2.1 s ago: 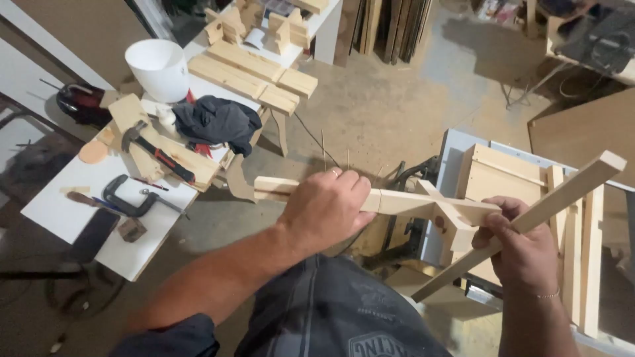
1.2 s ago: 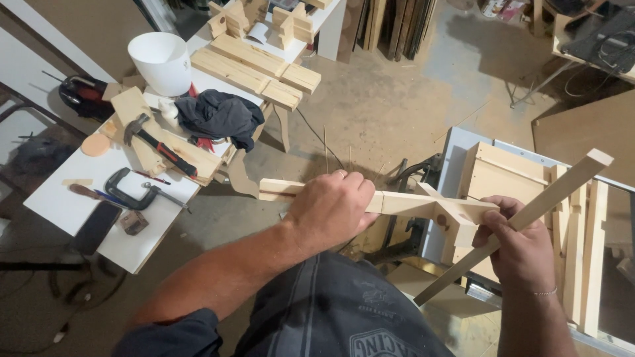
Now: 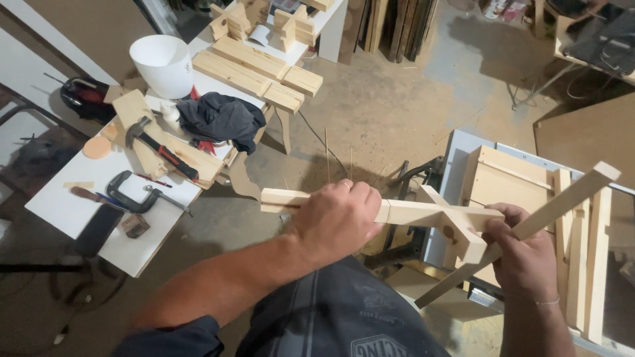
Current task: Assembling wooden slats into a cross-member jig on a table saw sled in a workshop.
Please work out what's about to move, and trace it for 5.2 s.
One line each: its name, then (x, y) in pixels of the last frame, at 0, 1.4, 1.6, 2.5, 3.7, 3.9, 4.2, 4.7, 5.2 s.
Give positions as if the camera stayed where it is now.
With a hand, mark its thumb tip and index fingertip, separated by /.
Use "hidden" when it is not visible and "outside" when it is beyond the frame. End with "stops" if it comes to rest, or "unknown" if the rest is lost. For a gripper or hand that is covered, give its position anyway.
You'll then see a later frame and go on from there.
wooden cross piece: (449, 217) (442, 223) (443, 222) (444, 222) hidden hidden hidden (352, 175) (319, 176)
short wooden strip: (319, 205) (319, 202) (322, 199) (326, 197) (325, 200) (284, 207) (196, 194) (99, 173) hidden
long notched wooden slat: (518, 234) (505, 245) (507, 248) (513, 247) hidden hidden hidden (411, 153) (356, 171)
left hand: (380, 218)/(364, 205) (377, 225)/(361, 208) (380, 223)/(363, 209) (381, 223)/(369, 204) (370, 219)/(362, 205) (321, 214)/(311, 201) (227, 187)/(223, 181) (135, 180)/(141, 172) (263, 192)/(273, 167)
right hand: (491, 221)/(488, 213) (483, 227)/(477, 221) (485, 229)/(479, 222) (488, 230)/(485, 224) unknown

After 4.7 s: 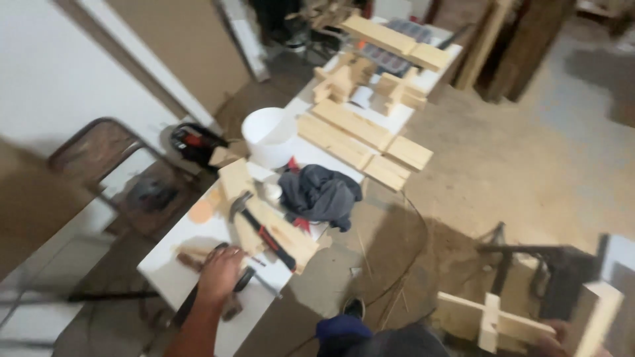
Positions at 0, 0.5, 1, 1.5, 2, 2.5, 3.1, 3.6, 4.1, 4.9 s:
wooden cross piece: (491, 320) (456, 329) outside outside outside outside outside outside outside outside
long notched wooden slat: (593, 322) (510, 335) outside outside outside outside outside outside outside outside
left hand: (238, 266)/(243, 256) (369, 307)/(382, 277) outside outside outside outside outside outside outside outside
right hand: (532, 330)/(532, 326) (493, 348)/(500, 344) outside outside outside outside outside outside outside outside

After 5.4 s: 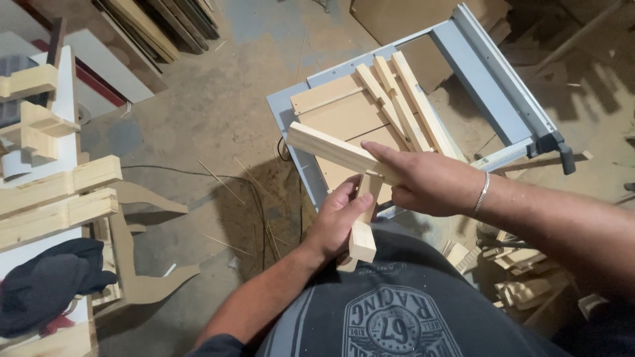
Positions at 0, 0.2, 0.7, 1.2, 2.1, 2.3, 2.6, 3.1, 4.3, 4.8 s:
wooden cross piece: (363, 226) (363, 230) (362, 239) (360, 236) (306, 215) (311, 209) (323, 212) (360, 180) (360, 174) (360, 174)
long notched wooden slat: (385, 171) (383, 173) (377, 178) (378, 177) (447, 166) (457, 118) (450, 108) (440, 111) (430, 112) hidden
bunch of notched wooden slats: (402, 107) (402, 107) (402, 107) (402, 107) (402, 107) (402, 107) (402, 107) (402, 107) (422, 111) (421, 111)
left hand: (368, 194)/(372, 178) (371, 196)/(378, 187) (375, 194)/(376, 215) (374, 193)/(372, 221) (302, 180)/(319, 186) (309, 174)/(324, 183) (322, 179)/(335, 184) (382, 147)/(364, 152) (413, 136)/(411, 134) (377, 209)/(382, 205)
right hand: (401, 190)/(369, 144) (403, 191)/(369, 146) (393, 196)/(362, 152) (394, 196)/(361, 151) (432, 195)/(449, 178) (462, 158)/(466, 141) (447, 128)/(457, 122) (437, 120)/(439, 122) (415, 151)/(428, 119) unknown

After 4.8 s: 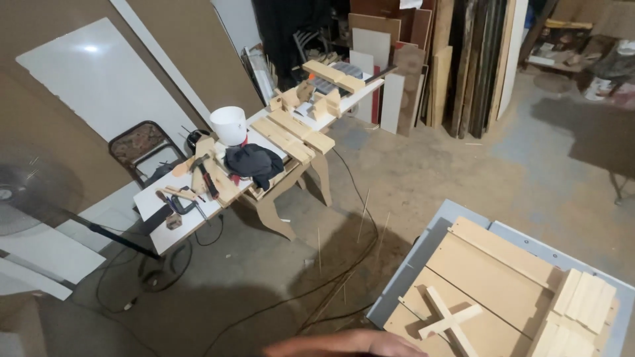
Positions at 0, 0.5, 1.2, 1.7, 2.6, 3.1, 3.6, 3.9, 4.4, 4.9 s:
wooden cross piece: (449, 321) (449, 321) (449, 321) (449, 321) (449, 321) (449, 321) (462, 339) (453, 318) outside outside
bunch of notched wooden slats: (567, 356) outside hidden hidden hidden hidden hidden outside stops
bunch of notched wooden slats: (282, 140) (282, 140) (282, 140) (282, 140) (275, 129) (277, 138) (296, 143) (335, 155) (468, 299) (491, 329)
left hand: (420, 356)/outside (349, 356)/(344, 352) (335, 329)/(328, 319) (322, 317)/(317, 308) (289, 142)/(288, 136) (281, 141)/(289, 138) (294, 158)/(307, 143) (330, 169)/(340, 153) (468, 330)/(463, 291) (513, 314)/(504, 301)

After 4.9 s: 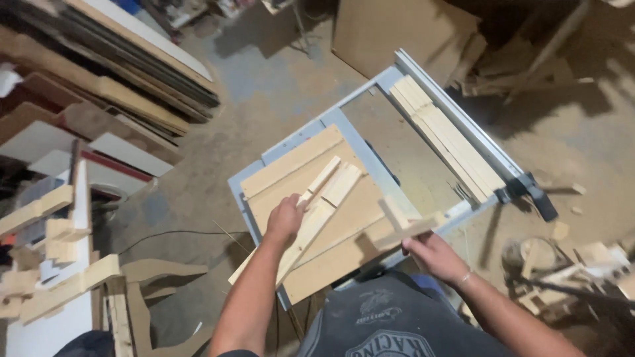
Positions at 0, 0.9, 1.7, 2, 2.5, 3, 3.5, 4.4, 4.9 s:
wooden cross piece: (405, 228) (337, 256) (376, 245) (386, 251) (402, 259) (378, 249) (382, 248) (364, 240) (377, 256)
bunch of notched wooden slats: (313, 223) (313, 223) (313, 223) (313, 223) (306, 226) (307, 234) (312, 238) (321, 224) (321, 224)
long notched wooden slat: (288, 217) (290, 234) (280, 231) (279, 224) (288, 216) stops
left hand: (305, 202)/(299, 198) (304, 255)/(285, 232) (290, 241)/(277, 235) (301, 208)/(291, 199) (299, 230)/(295, 230) (316, 245)/(294, 233) (316, 256)/(302, 244) (318, 257)/(306, 245) (309, 269)/(301, 252)
right hand: (403, 243)/(401, 237) (346, 273)/(328, 231) (373, 269)/(368, 238) (384, 268)/(381, 248) (400, 275)/(400, 255) (380, 268)/(385, 265) (382, 265)/(382, 254) (373, 268)/(367, 233) (381, 276)/(378, 239)

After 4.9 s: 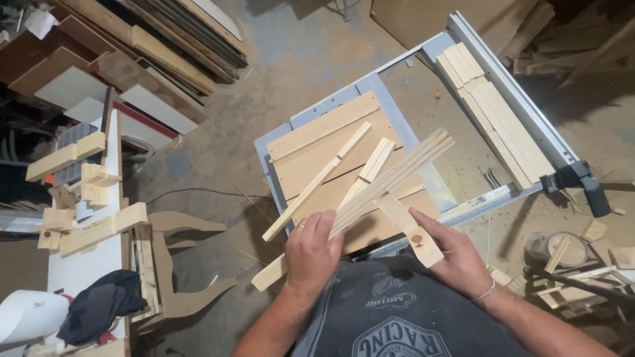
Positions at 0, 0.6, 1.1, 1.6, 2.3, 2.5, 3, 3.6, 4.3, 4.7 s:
wooden cross piece: (410, 228) (412, 231) (407, 226) (432, 222) (427, 225) (423, 224) (399, 201) (513, 150) (620, 147) (537, 137)
bunch of notched wooden slats: (357, 188) (357, 188) (357, 188) (344, 210) (330, 194) (319, 191) (316, 189) (423, 107) (499, 96) (496, 93)
long notched wooden slat: (353, 208) (353, 215) (352, 216) (343, 217) hidden hidden hidden hidden hidden hidden
left hand: (339, 233)/(334, 215) (348, 236)/(338, 219) (352, 237)/(335, 222) (335, 200)/(330, 211) (342, 206)/(315, 176) (331, 203)/(314, 174) (329, 206)/(306, 191) (445, 103)/(410, 107) (531, 87)/(474, 82) (460, 120)/(435, 102)
right hand: (412, 248)/(413, 211) (413, 252)/(416, 214) (411, 249)/(409, 211) (426, 239)/(428, 247) (421, 241)/(439, 248) (415, 238)/(419, 224) (406, 217)/(402, 191) (519, 163)/(525, 139) (616, 157)/(629, 144) (523, 151)/(524, 167)

